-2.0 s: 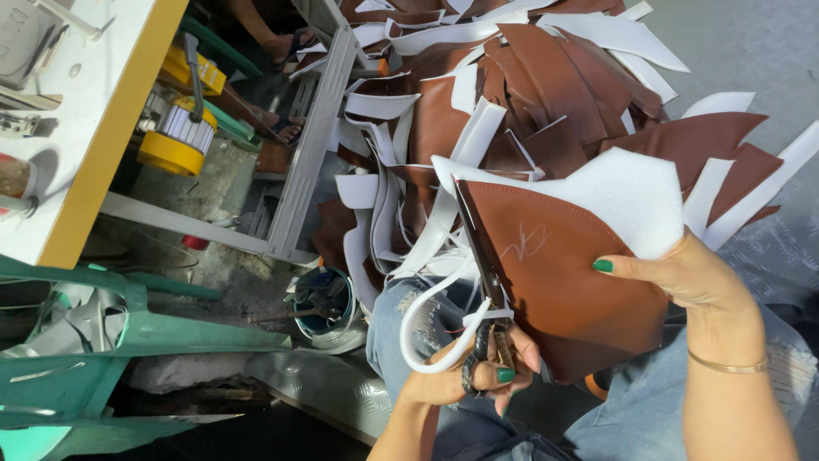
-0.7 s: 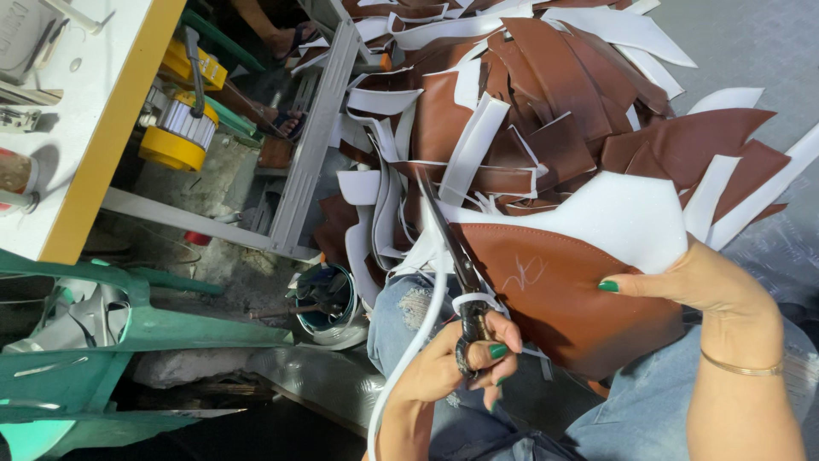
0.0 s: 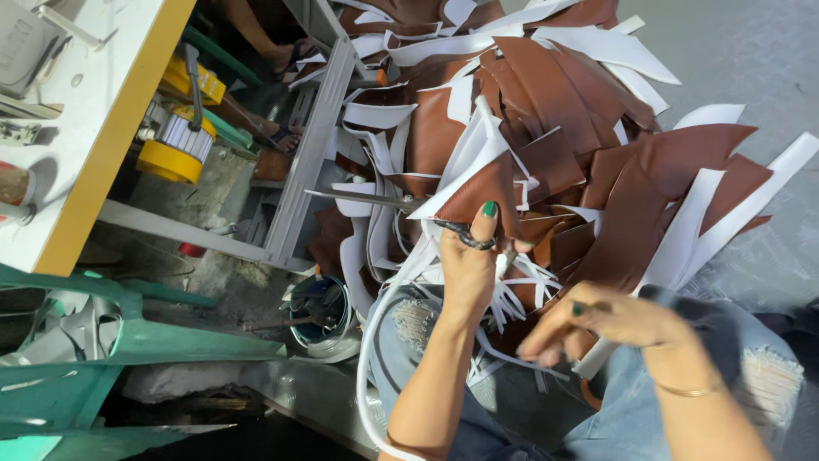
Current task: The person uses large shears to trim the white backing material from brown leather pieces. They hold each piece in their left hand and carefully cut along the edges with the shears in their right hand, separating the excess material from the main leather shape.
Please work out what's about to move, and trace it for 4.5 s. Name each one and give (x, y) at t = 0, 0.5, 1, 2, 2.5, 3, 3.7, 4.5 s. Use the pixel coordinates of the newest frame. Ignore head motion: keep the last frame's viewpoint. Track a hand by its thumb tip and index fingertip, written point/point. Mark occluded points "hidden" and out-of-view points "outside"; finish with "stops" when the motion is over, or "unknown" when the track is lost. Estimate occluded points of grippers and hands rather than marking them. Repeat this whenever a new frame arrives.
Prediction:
large metal shears: (416, 209) (503, 286) (550, 363) (548, 370) (546, 382) (546, 373) (546, 369) (535, 364)
wide curved brown leather piece: (476, 186) (674, 176) (654, 189) (643, 201) (633, 213) (623, 218) (609, 240) (610, 244)
left hand: (491, 203)/(505, 216) (543, 345)/(542, 337) outside/(567, 449) outside outside outside (501, 460)/outside (475, 459)/outside
right hand: (582, 309)/(541, 337) (663, 201)/(666, 175) (668, 203)/(680, 165) (660, 218)/(664, 176) (648, 225)/(650, 185) (630, 237)/(625, 200) (620, 264)/(611, 218) (618, 288)/(605, 237)

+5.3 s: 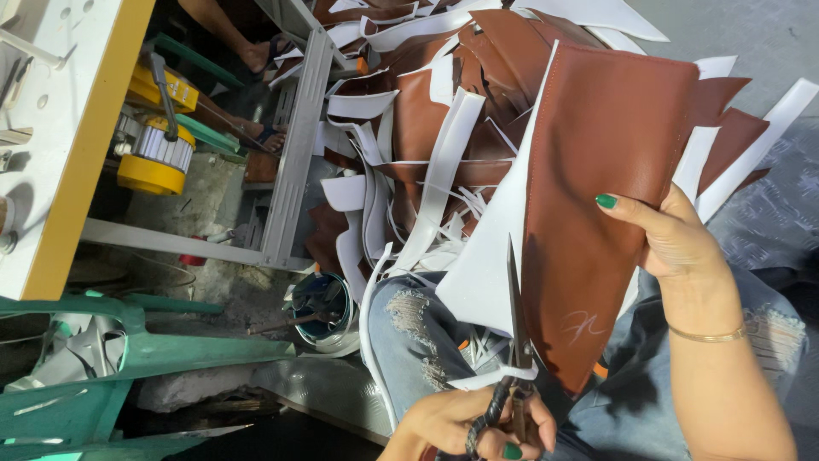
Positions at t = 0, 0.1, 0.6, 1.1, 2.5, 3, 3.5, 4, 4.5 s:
large metal shears: (520, 353) (523, 349) (529, 362) (527, 352) (524, 343) (522, 334) (512, 320) (502, 304) (499, 301)
wide curved brown leather piece: (595, 205) (601, 202) (609, 199) (605, 204) (576, 226) (567, 234) (551, 243) (538, 253) (539, 255)
left hand: (477, 445)/(534, 440) (487, 445)/(538, 440) (522, 457)/(537, 458) (518, 452)/(544, 443) (513, 449)/(541, 442) (507, 441)/(536, 442) (509, 426)/(534, 425) (495, 406)/(529, 402) (505, 397)/(534, 389)
right hand: (612, 200)/(608, 170) (611, 201)/(608, 170) (621, 203)/(618, 167) (614, 215)/(613, 173) (596, 239)/(587, 192) (595, 253)/(581, 193) (593, 266)/(573, 212) (588, 270)/(567, 215) (588, 272)/(567, 222)

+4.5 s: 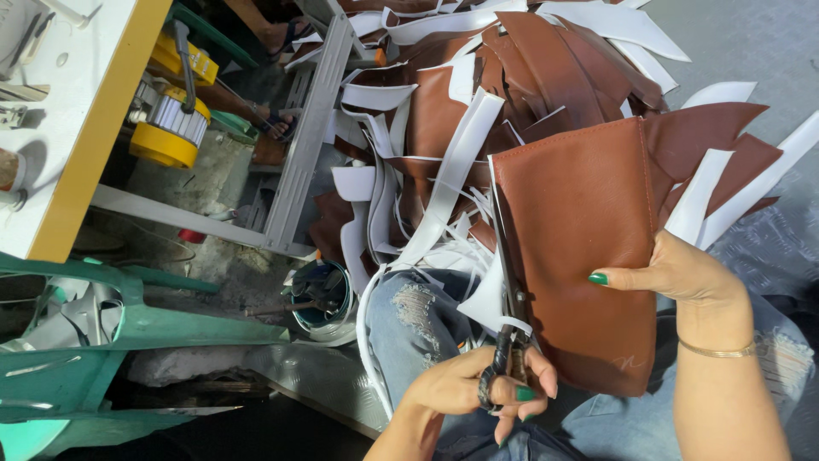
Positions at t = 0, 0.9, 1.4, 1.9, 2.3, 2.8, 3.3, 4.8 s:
large metal shears: (516, 301) (499, 296) (485, 290) (438, 246) (385, 145) (408, 174) (443, 177) (484, 211)
wide curved brown leather piece: (580, 256) (575, 268) (570, 276) (561, 270) (601, 186) (698, 89) stops
left hand: (517, 397)/(545, 391) (507, 391)/(533, 384) (502, 381)/(526, 380) (476, 301)/(489, 308) (421, 148)/(434, 153) (441, 181)/(453, 187) (479, 191)/(494, 201) (537, 247)/(545, 238)
right hand: (603, 278)/(585, 227) (605, 301)/(576, 256) (606, 309)/(577, 272) (602, 299)/(574, 255) (627, 190)/(635, 161) (511, 132)/(537, 108) (497, 161)/(509, 147) (614, 174)/(598, 165)

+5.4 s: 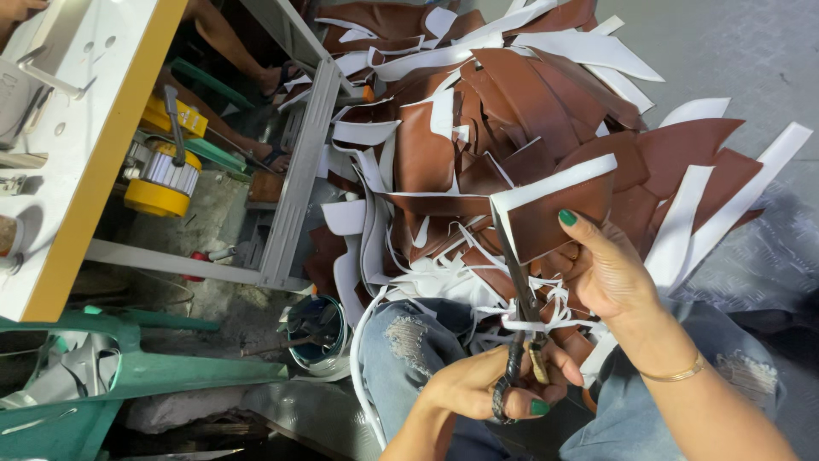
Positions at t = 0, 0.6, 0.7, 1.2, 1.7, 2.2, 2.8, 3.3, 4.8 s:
large metal shears: (526, 305) (527, 310) (526, 310) (522, 314) (515, 315) (494, 298) (451, 302) (515, 349) (530, 359)
long brown leather strip: (557, 211) (565, 211) (563, 212) (564, 213) (564, 213) (542, 228) (544, 227) (545, 226) (560, 259)
left hand: (536, 416)/(570, 383) (533, 418)/(565, 391) (527, 417)/(565, 388) (528, 418)/(558, 399) (527, 410)/(550, 409) (515, 376)/(533, 378) (483, 351)/(497, 355) (516, 427)/(542, 429) (519, 435)/(532, 440)
right hand: (571, 221)/(565, 213) (572, 222)/(567, 208) (572, 224)/(567, 211) (572, 227)/(568, 213) (570, 228)/(561, 215) (551, 239)/(544, 219) unknown

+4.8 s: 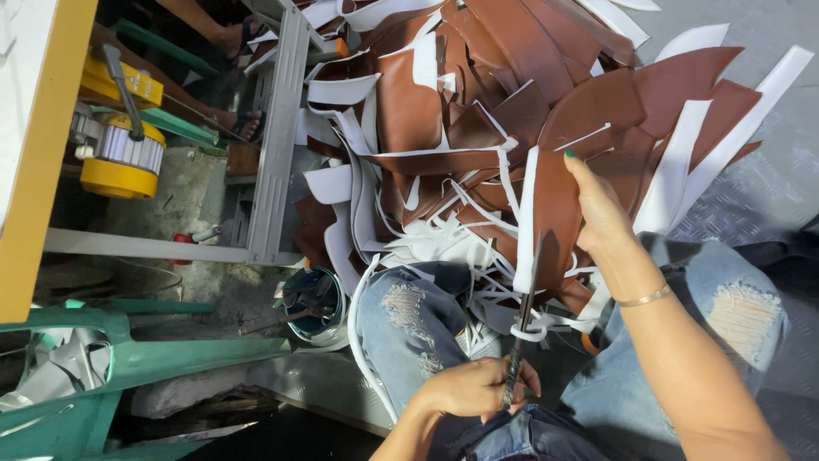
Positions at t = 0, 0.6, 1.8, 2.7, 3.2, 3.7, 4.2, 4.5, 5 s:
large metal shears: (525, 320) (527, 319) (531, 316) (525, 306) (520, 291) (520, 288) (509, 311) (517, 313) (520, 305)
long brown leather strip: (553, 215) (565, 202) (552, 218) (540, 230) (535, 229) (538, 228) (537, 243) (554, 219) (547, 226)
left hand: (516, 397)/(530, 399) (517, 381)/(524, 368) (528, 398)/(549, 396) (532, 390)/(545, 388) (518, 373)/(544, 375) (526, 368)/(546, 369) (513, 370)/(514, 375) (515, 390)/(529, 389) (513, 388)/(541, 386)
right hand: (569, 156)/(550, 159) (598, 150)/(582, 141) (575, 171)/(554, 161) (551, 190)/(539, 193) (542, 196)/(539, 214) (543, 197)/(534, 209) (577, 158)/(538, 175) (563, 165)/(551, 159) (550, 179)/(542, 179)

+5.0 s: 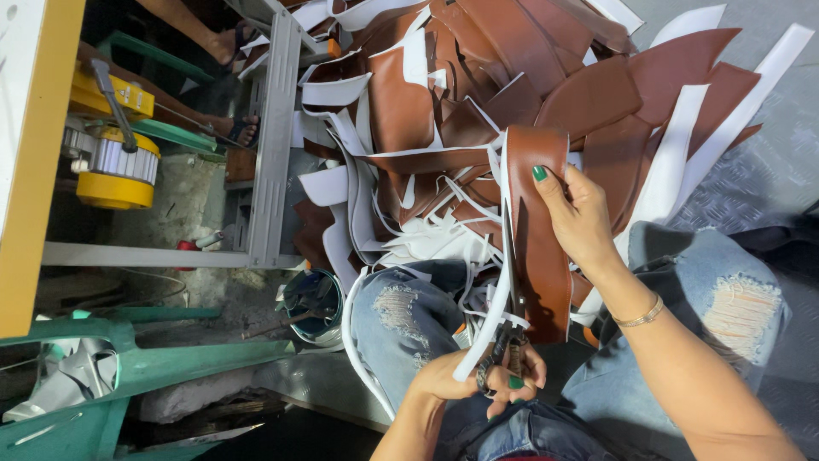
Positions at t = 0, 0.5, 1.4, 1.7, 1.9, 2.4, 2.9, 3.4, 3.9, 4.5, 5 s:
large metal shears: (513, 305) (513, 310) (506, 308) (514, 320) (515, 314) (518, 320) (514, 306) (520, 291) (513, 297) (525, 307) (534, 313)
long brown leather strip: (537, 224) (537, 228) (534, 231) (540, 211) (542, 211) (545, 209) (536, 214) (535, 215) (535, 224) (549, 185) (552, 192)
left hand: (508, 390)/(537, 385) (523, 390)/(536, 386) (514, 377)/(531, 374) (512, 388)/(532, 381) (513, 391)/(534, 383) (513, 390)/(534, 375) (517, 385)/(538, 379) (517, 377)/(543, 377) (521, 375)/(539, 369) (526, 384)/(541, 373) (531, 397)/(552, 390)
right hand: (538, 176)/(531, 176) (538, 179)/(530, 174) (557, 170)/(525, 177) (550, 167)/(543, 152) (551, 173)/(548, 151) (562, 172)/(555, 154) (550, 181)/(544, 161) (546, 185)/(540, 165) (563, 172)/(537, 170) (561, 173)/(553, 158) (569, 171)/(558, 164)

